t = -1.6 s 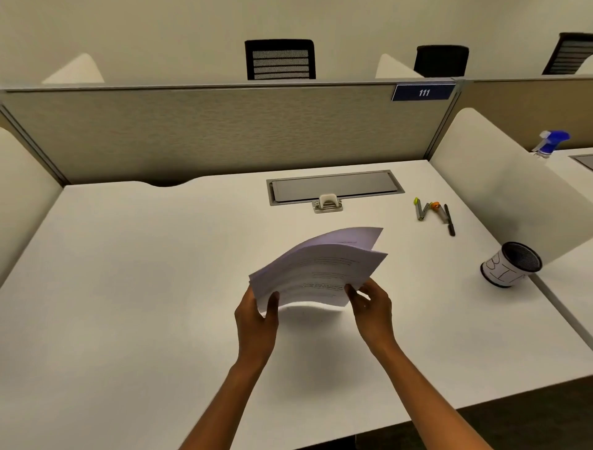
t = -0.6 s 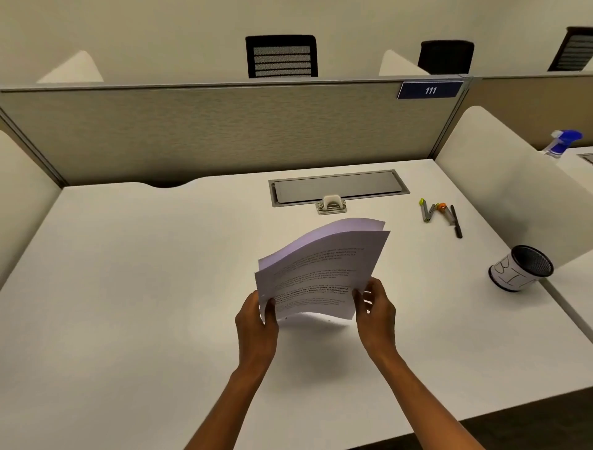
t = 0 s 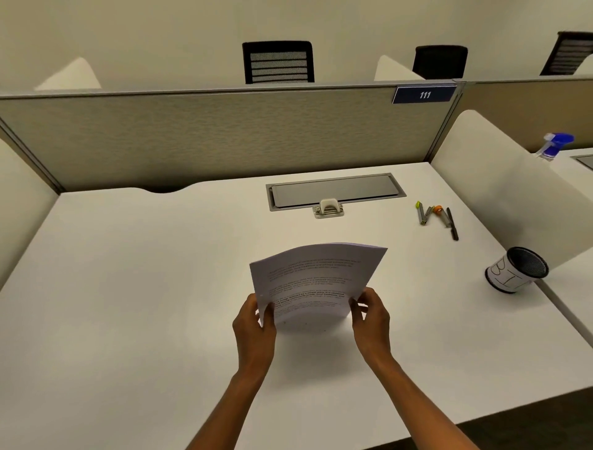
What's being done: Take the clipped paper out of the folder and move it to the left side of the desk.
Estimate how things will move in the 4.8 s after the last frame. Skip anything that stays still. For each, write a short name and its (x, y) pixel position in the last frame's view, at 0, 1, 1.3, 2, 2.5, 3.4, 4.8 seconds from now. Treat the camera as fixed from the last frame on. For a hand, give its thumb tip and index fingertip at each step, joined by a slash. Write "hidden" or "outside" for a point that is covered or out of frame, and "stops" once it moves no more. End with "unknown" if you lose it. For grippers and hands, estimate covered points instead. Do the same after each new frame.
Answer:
stack of printed paper sheets: (315, 283) (317, 260) (319, 267) (311, 246) (304, 266) (238, 261) (81, 238)
left hand: (272, 304)/(273, 292) (268, 293)/(275, 293) (271, 307)/(280, 301) (276, 285)/(282, 281) (278, 316)/(269, 306) (210, 327)/(194, 306) (31, 287)/(26, 273)
right hand: (352, 301)/(352, 294) (354, 294)/(352, 287) (355, 306)/(351, 300) (363, 276)/(360, 270) (355, 294)/(351, 286) (284, 285)/(281, 278) (111, 254)/(111, 248)

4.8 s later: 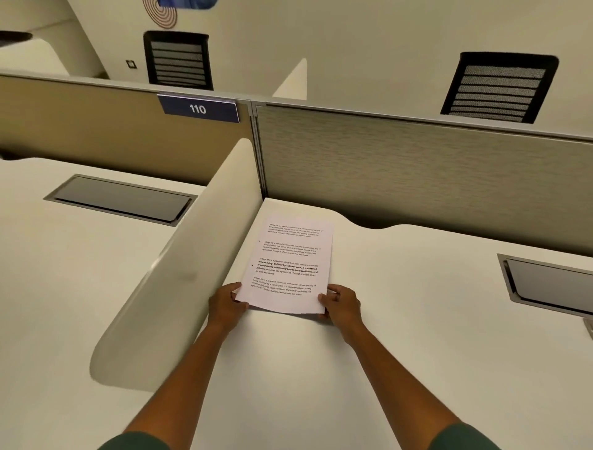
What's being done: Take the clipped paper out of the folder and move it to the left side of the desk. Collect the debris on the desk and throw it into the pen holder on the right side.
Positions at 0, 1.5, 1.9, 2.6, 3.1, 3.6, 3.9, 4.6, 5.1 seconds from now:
stack of printed paper sheets: (288, 263) (284, 246) stops
left hand: (244, 307)/(238, 286) (235, 284)/(233, 281) (236, 283)/(232, 275) (274, 288)/(257, 272) (402, 316)/(373, 267) outside/(550, 354) outside outside outside
right hand: (321, 299)/(322, 290) (303, 300)/(312, 290) (303, 299)/(310, 286) (325, 294)/(346, 269) (439, 322)/(473, 285) outside outside outside outside

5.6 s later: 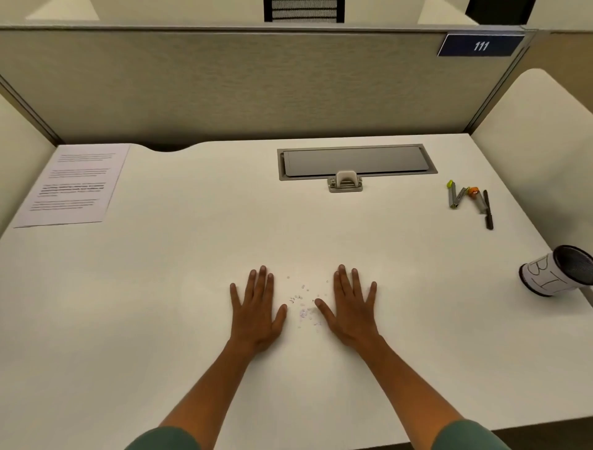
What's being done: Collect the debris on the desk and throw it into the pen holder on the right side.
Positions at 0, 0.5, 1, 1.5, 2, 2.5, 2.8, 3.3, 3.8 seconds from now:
small paper scraps: (304, 307) (307, 309) (310, 312) (313, 311) (313, 311) (313, 304) (317, 303) (323, 302) (311, 297)
left hand: (282, 306)/(269, 275) (297, 327)/(302, 294) (299, 350)/(291, 313) (290, 319)/(291, 289) (298, 313)/(311, 284) (270, 306)/(274, 274) (267, 303)/(268, 273) (279, 306)/(280, 276) (284, 305)/(282, 278)
right hand: (320, 300)/(339, 271) (305, 330)/(312, 297) (322, 347)/(341, 319) (323, 339)/(345, 309) (305, 324)/(339, 278) (302, 310)/(321, 275) (291, 317)/(288, 309) (328, 307)/(327, 299) (310, 305)/(306, 297)

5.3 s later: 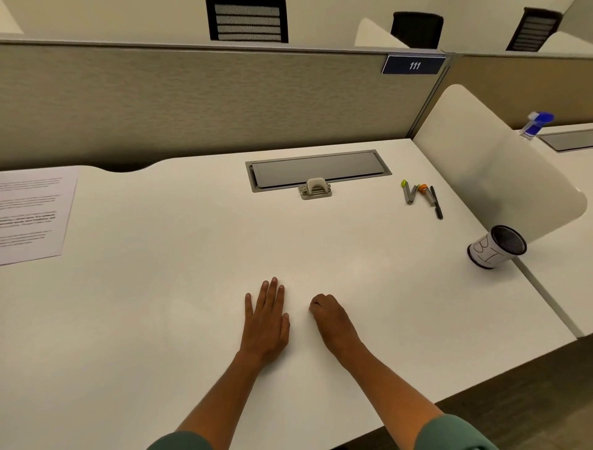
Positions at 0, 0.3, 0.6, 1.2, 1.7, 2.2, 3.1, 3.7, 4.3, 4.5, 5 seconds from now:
small paper scraps: hidden hidden hidden (428, 235) (535, 217) (509, 241) hidden hidden hidden hidden hidden
left hand: (282, 313)/(279, 285) (284, 313)/(280, 285) (293, 301)/(287, 274) (384, 263)/(376, 237) (456, 254)/(444, 230) (452, 253)/(440, 231) (429, 250)/(415, 227) (352, 264)/(334, 237) (280, 304)/(262, 285) (277, 315)/(261, 292) (289, 305)/(275, 281)
right hand: (324, 333)/(316, 321) (327, 332)/(319, 323) (324, 305)/(322, 300) (429, 238)/(427, 235) (532, 219)/(536, 217) (519, 233)/(510, 230) (523, 230)/(513, 230) (378, 247)/(391, 221) (329, 293)/(322, 288) (312, 307)/(309, 308) (324, 325)/(321, 319)

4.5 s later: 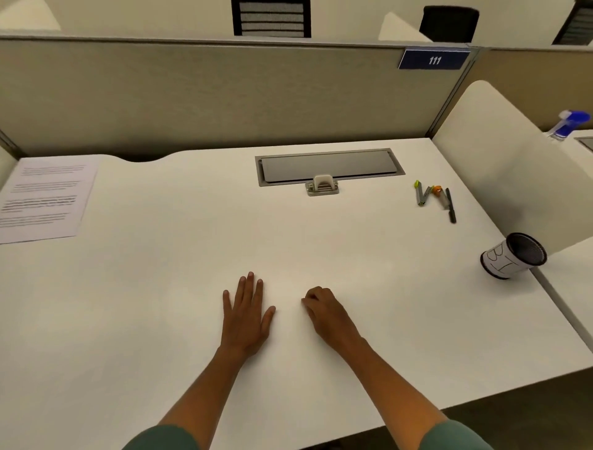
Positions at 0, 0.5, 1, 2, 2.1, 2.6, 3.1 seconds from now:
left hand: (269, 308)/(257, 284) (282, 299)/(271, 274) (287, 294)/(274, 270) (381, 268)/(365, 244) (385, 267)/(372, 243) (377, 256)/(360, 234) (361, 257)/(342, 236)
right hand: (305, 303)/(303, 304) (316, 322)/(314, 315) (335, 349)/(320, 333) (516, 234)/(520, 232) (534, 236)/(539, 232) (539, 244)/(532, 239) (481, 240)/(482, 237)

